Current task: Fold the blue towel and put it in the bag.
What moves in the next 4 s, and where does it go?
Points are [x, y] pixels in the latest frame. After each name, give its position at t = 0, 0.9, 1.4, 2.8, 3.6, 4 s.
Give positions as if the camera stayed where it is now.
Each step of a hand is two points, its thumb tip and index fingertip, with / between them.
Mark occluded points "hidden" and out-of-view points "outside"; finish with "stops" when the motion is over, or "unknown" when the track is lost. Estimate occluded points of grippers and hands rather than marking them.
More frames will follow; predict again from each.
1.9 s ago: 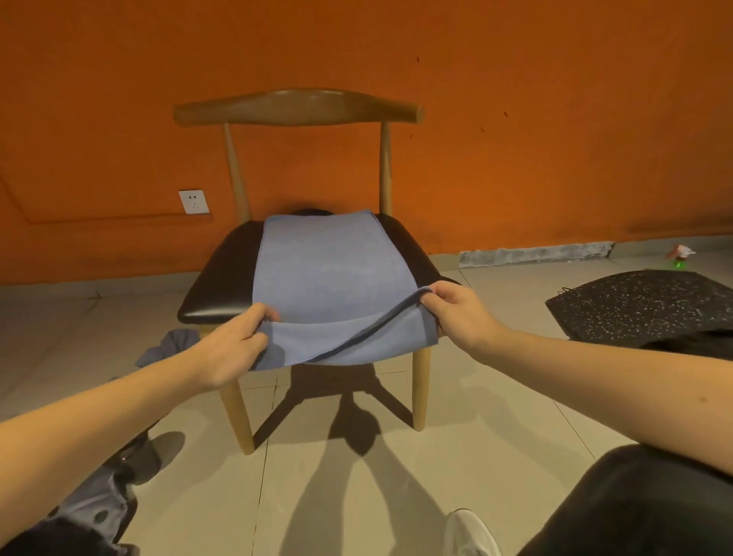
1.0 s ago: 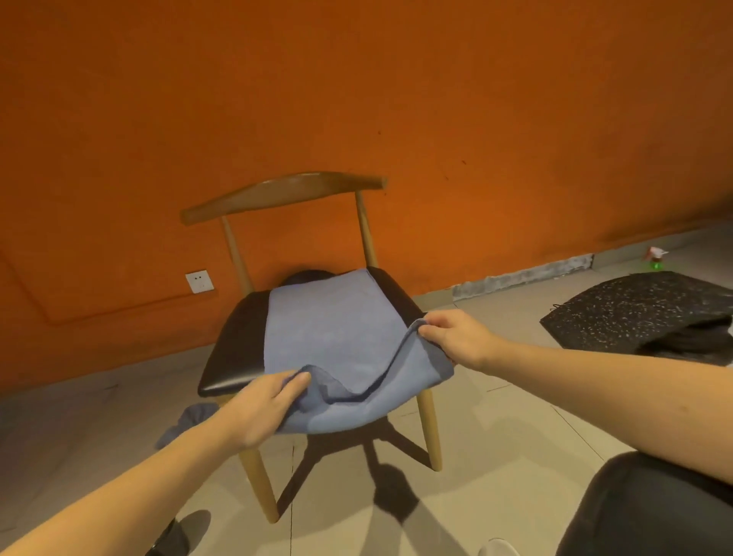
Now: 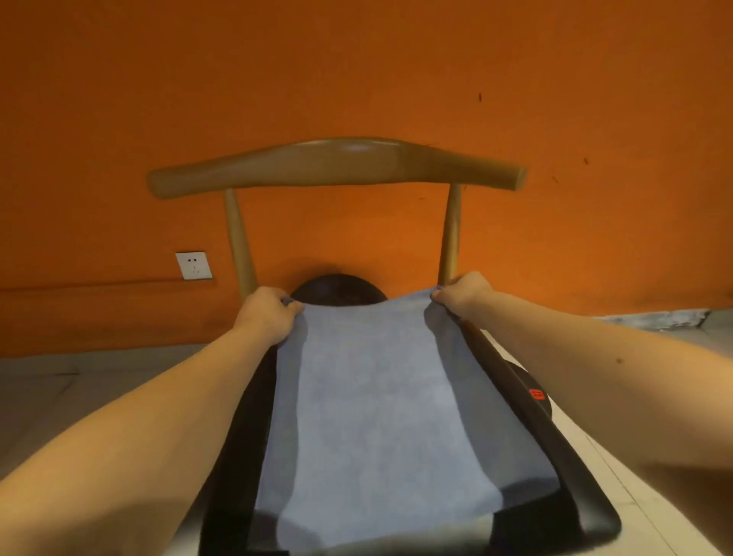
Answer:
blue towel: [384, 418] [376, 412] [379, 407] [438, 450] [387, 389] [381, 191]
left hand: [299, 301]/[292, 315] [316, 327]/[307, 325] [312, 304]/[303, 304] unknown
right hand: [432, 295]/[447, 302] [414, 305]/[418, 302] [415, 307]/[412, 307] outside [604, 145]/[595, 151] [564, 43]/[568, 57]

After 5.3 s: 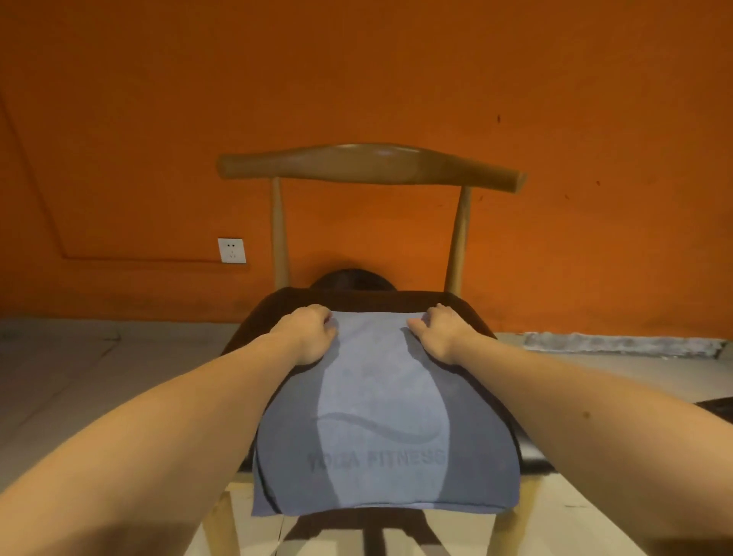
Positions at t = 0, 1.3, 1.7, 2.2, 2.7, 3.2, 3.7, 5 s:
blue towel: [381, 410] [384, 388] [384, 389] [386, 383] [382, 359] [375, 354] [384, 358] [439, 396]
left hand: [334, 324]/[327, 312] [290, 464]/[315, 411] [273, 454]/[305, 420] [301, 339]/[282, 367] [313, 310]/[303, 315] [360, 339]/[331, 315] [372, 346]/[354, 318] [434, 492]/[437, 455]
right hand: [410, 317]/[427, 319] [498, 497]/[471, 438] [509, 472]/[487, 447] [480, 342]/[483, 370] [441, 316]/[453, 332] [390, 324]/[407, 299] [409, 330]/[420, 316] [513, 424]/[522, 419]

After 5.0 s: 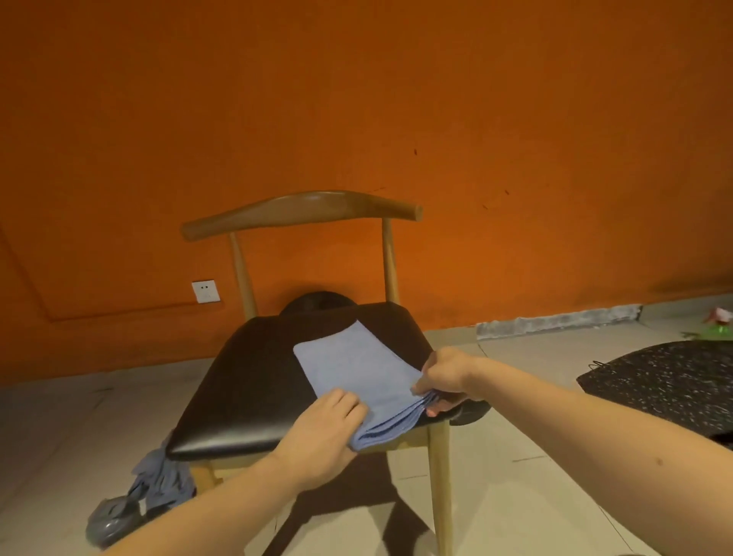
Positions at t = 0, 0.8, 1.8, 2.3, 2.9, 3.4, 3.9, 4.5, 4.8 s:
blue towel: [364, 381] [351, 382] [348, 365] [344, 372] [346, 388] [298, 411] outside outside outside
left hand: [363, 446]/[365, 421] [341, 402]/[336, 420] [310, 340]/[314, 323] [334, 351]/[326, 340] [323, 388]/[306, 385] [275, 393]/[261, 404] [40, 537]/outside outside outside
right hand: [416, 391]/[425, 387] [400, 401]/[389, 392] [360, 322]/[369, 328] [346, 345]/[351, 333] [368, 369]/[386, 371] [323, 389]/[333, 377] [83, 540]/[98, 547] outside outside

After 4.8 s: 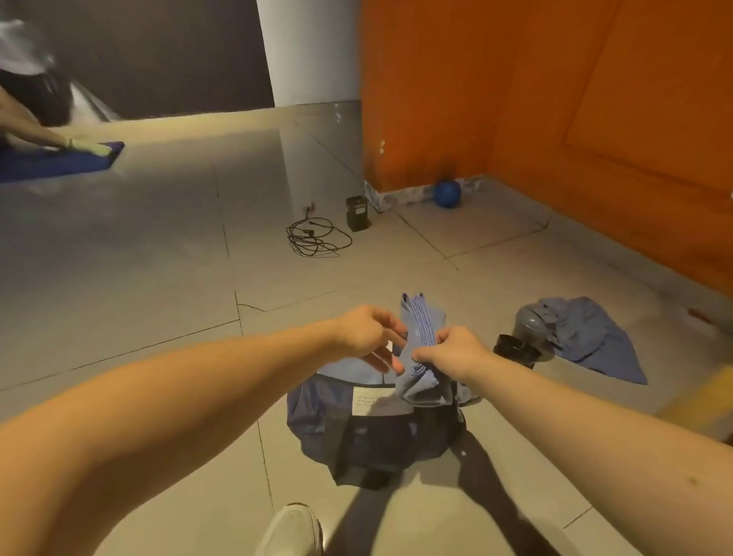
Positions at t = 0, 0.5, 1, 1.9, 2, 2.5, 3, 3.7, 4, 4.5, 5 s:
blue towel: [421, 350] [405, 332] [406, 357] [399, 378] [401, 373] [410, 370] [393, 373] [428, 381] [428, 381] hidden hidden
blue towel: [593, 337] [593, 337] [593, 337] [593, 337] [593, 337] [593, 337] [593, 337] [593, 337] [593, 337] [593, 337] [586, 313]
navy duffel bag: [372, 418] [370, 388] [372, 386] [375, 403] [374, 399] [381, 408] [381, 408] [381, 408] [381, 408] [381, 408] hidden
left hand: [387, 342]/[404, 340] [391, 397]/[385, 396] [397, 393]/[394, 392] [398, 328]/[393, 327] [406, 311]/[401, 310] [395, 383]/[401, 382] [363, 385]/[376, 373] [438, 323]/[434, 328] [524, 337]/[519, 339] [553, 306]/[548, 306] [550, 299]/[543, 301]
right hand: [411, 358]/[425, 360] [401, 340]/[408, 339] [409, 381]/[418, 372] [409, 404]/[414, 389] [409, 395]/[414, 379] [423, 393]/[420, 388] [399, 388]/[387, 362] [488, 353]/[488, 358] [590, 356]/[593, 360] [620, 316]/[612, 320] [578, 323]/[583, 326]

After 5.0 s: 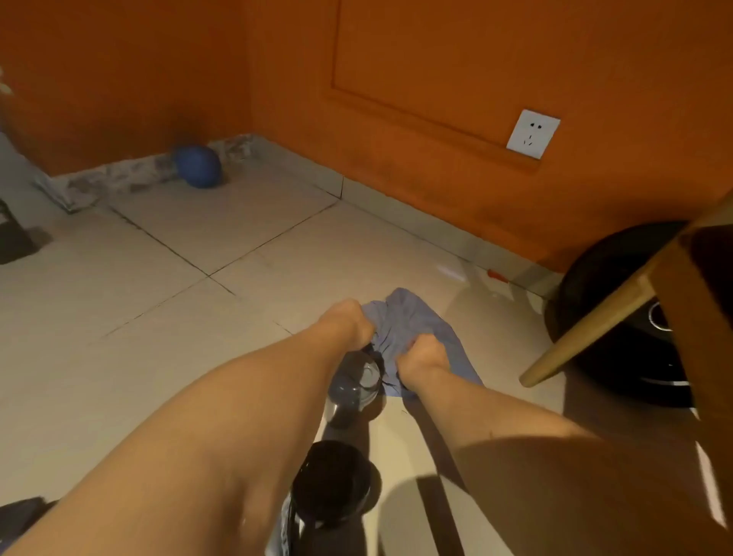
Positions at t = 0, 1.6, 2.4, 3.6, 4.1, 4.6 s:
blue towel: [410, 332] hidden hidden hidden hidden outside

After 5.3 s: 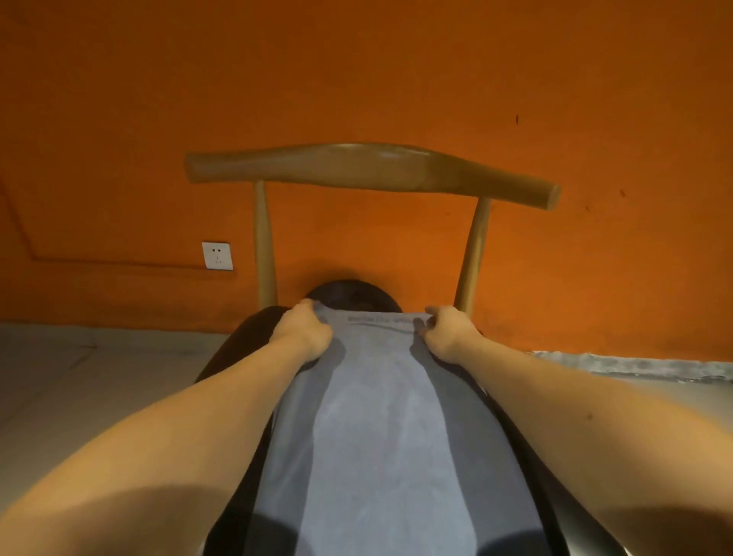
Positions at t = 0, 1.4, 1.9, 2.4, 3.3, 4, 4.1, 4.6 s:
blue towel: [384, 441] [391, 526] outside outside outside [378, 439] [377, 426] [377, 439]
left hand: [319, 323]/[313, 311] outside outside outside outside [278, 295]/[271, 320] [284, 296]/[279, 319] [301, 341]/[291, 344]
right hand: [422, 321]/[432, 308] outside outside outside outside [457, 304]/[472, 322] [449, 304]/[460, 321] [427, 335]/[436, 336]

